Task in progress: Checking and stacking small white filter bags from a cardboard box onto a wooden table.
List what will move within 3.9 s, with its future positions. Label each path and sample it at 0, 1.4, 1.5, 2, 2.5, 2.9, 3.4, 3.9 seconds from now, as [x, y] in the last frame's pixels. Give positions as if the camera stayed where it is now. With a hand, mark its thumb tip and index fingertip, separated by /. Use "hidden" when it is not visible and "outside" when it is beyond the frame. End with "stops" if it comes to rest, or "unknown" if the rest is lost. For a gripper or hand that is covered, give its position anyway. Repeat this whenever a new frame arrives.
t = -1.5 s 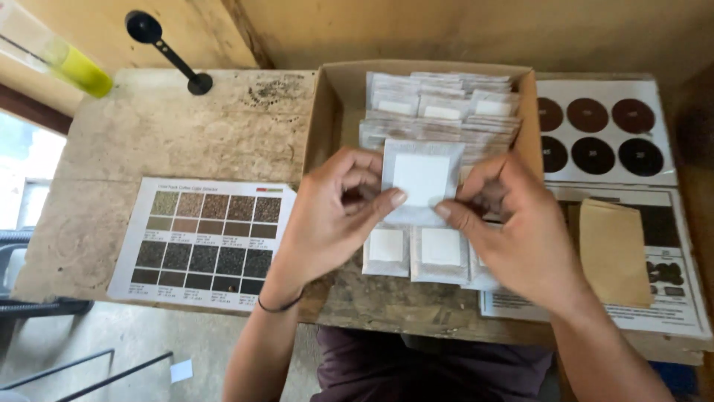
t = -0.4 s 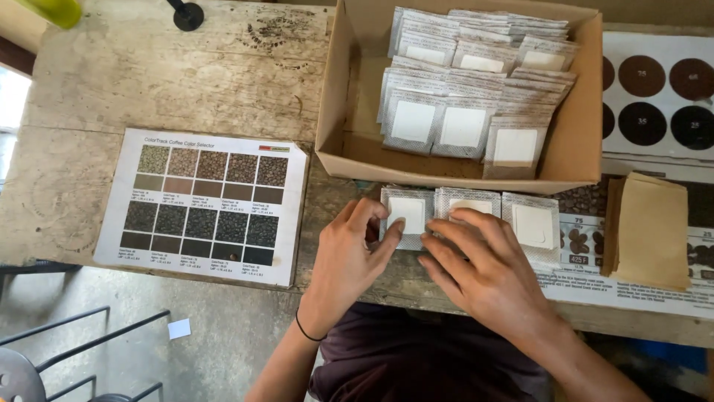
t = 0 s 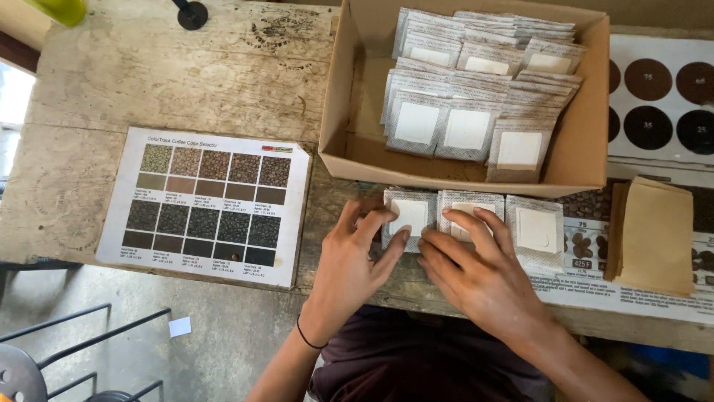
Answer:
white filter bag: [519, 150] [519, 150] [519, 150] [523, 150] [547, 85] [550, 73] [547, 80] [533, 87]
left hand: [405, 233]/[393, 220] [521, 132]/[526, 110] [508, 130]/[516, 114] [501, 123]/[495, 111] [543, 81]/[520, 79] [530, 93]/[544, 63] [586, 38]/[521, 56] [583, 21]/[550, 57]
right hand: [426, 258]/[423, 250] [579, 114]/[564, 98] [574, 117]/[568, 112] [550, 130]/[552, 128] [578, 96]/[579, 68] [615, 48]/[602, 22] [593, 47]/[593, 15] [575, 59]/[578, 36]

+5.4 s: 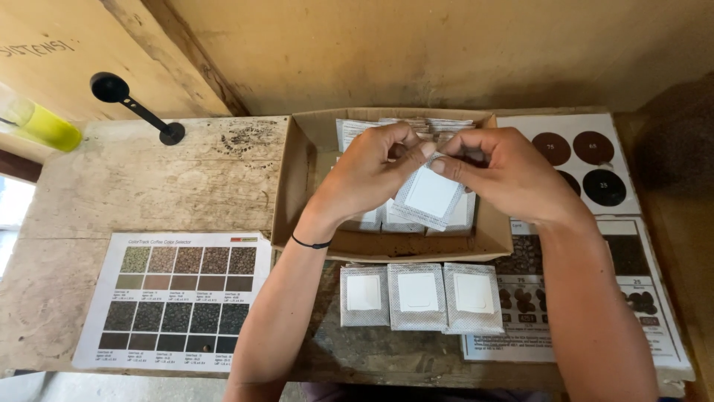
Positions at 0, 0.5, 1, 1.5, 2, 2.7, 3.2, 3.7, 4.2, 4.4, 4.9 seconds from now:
white filter bag: [431, 191] [426, 191] [428, 187] [430, 179] [432, 173] [432, 172] [425, 163] [429, 168] [428, 181] [423, 174] [409, 212]
left hand: [433, 147]/[406, 168] [431, 145]/[409, 168] [433, 146]/[413, 169] [435, 147]/[382, 166] [440, 179]/[433, 174] [433, 188]/[436, 160] [428, 176]/[428, 135] [414, 171]/[417, 164] [425, 171]/[417, 180] [420, 164]/[410, 157] [400, 228]/[391, 175]
right hand: [434, 162]/[428, 169] [430, 162]/[432, 171] [440, 173]/[439, 157] [448, 157]/[445, 152] [445, 175]/[439, 146] [444, 169]/[437, 142] [440, 207]/[430, 167] [455, 165]/[451, 155] [445, 179]/[446, 169] [427, 201]/[430, 153] [417, 231]/[417, 165]

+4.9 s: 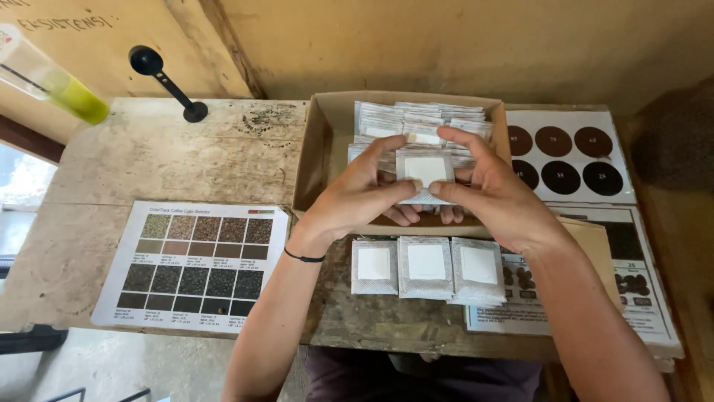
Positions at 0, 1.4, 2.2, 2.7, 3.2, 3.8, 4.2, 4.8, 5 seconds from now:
white filter bag: [425, 174] [384, 231] [371, 263] stops
left hand: [417, 185]/[409, 143] [381, 240]/[380, 202] [372, 272]/[360, 253] [365, 278]/[356, 256] [373, 289]/[365, 263] [382, 290]/[372, 263] [391, 195]/[394, 189] [373, 162]/[379, 159] [370, 168]/[374, 163]
right hand: [433, 189]/[434, 133] [404, 256]/[394, 235] [401, 279]/[397, 270] [389, 301]/[384, 285] [398, 291]/[400, 273] [418, 281]/[420, 269] [472, 162]/[460, 146] [438, 149]/[428, 150] [440, 148]/[428, 149]

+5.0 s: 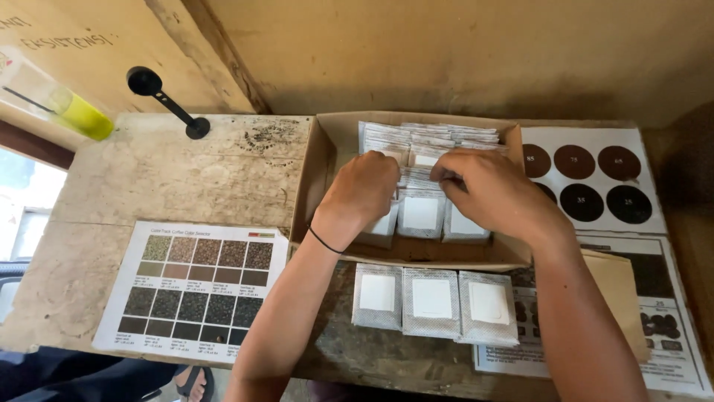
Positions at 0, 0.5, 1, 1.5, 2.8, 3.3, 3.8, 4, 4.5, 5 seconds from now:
white filter bag: [382, 216] [388, 206] [443, 177] [445, 200] [440, 197] [440, 193] [440, 188] [441, 190] [449, 185] [443, 186]
left hand: [375, 196]/[379, 190] [392, 192]/[390, 196] [409, 178]/[401, 181] [452, 181]/[431, 191] [452, 177]/[451, 177] [456, 167]/[453, 176] [456, 160]/[460, 167] [451, 157]/[451, 167] [446, 187]/[453, 151] [438, 207]/[439, 166]
right hand: [449, 184]/[436, 184] [440, 180]/[433, 188] [466, 180]/[473, 187] [459, 191]/[459, 183] [462, 177]/[459, 163] [462, 165]/[456, 155] [458, 166]/[457, 150] [461, 167]/[458, 150] [459, 190]/[456, 151] [451, 200]/[442, 163]

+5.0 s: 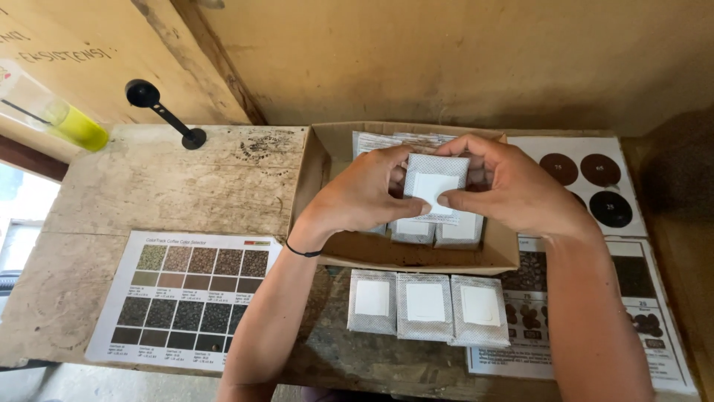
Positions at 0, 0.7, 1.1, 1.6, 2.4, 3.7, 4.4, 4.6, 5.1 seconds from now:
white filter bag: [434, 189] [438, 190] [434, 195] [430, 200] [423, 194] [423, 198] [414, 212] [414, 212] [411, 203]
left hand: [430, 208]/[430, 170] [432, 217]/[419, 195] [432, 209]/[427, 191] [436, 186]/[418, 195] [430, 187]/[425, 183] [411, 198]/[397, 203] [388, 194]/[392, 213] [390, 196]/[395, 210] [391, 212]/[394, 216]
right hand: [442, 202]/[433, 167] [436, 200]/[430, 166] [442, 188]/[439, 162] [443, 182]/[442, 166] [423, 198]/[432, 194] [424, 194]/[433, 198] [426, 186]/[420, 202] [409, 217]/[414, 208] [417, 199]/[420, 193]

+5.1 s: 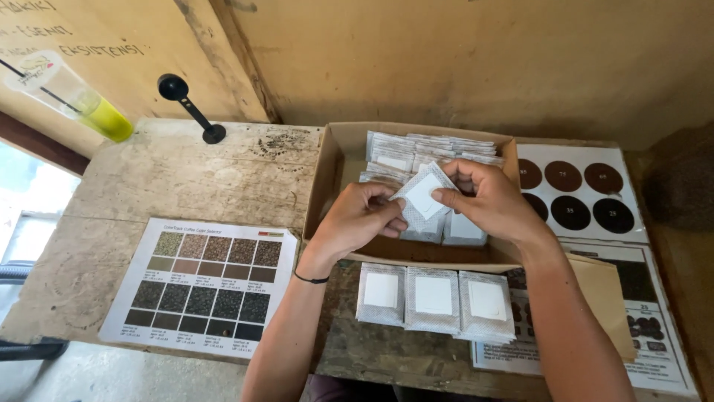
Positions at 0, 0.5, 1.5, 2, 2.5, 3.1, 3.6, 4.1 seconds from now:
white filter bag: [425, 195] [421, 197] [392, 284] [377, 293] [375, 289] [378, 292] stops
left hand: [406, 203]/[408, 209] [407, 197]/[408, 199] [375, 288]/[377, 292] [364, 293]/[361, 287] [361, 290]/[352, 277] [376, 302]/[370, 284] [412, 228]/[421, 221] [404, 206]/[403, 194]
right hand: [431, 192]/[434, 186] [427, 198]/[435, 192] [404, 277]/[399, 254] [407, 281]/[400, 280] [392, 326]/[389, 312] [392, 330]/[391, 311] [450, 229]/[446, 241] [452, 208]/[449, 197]

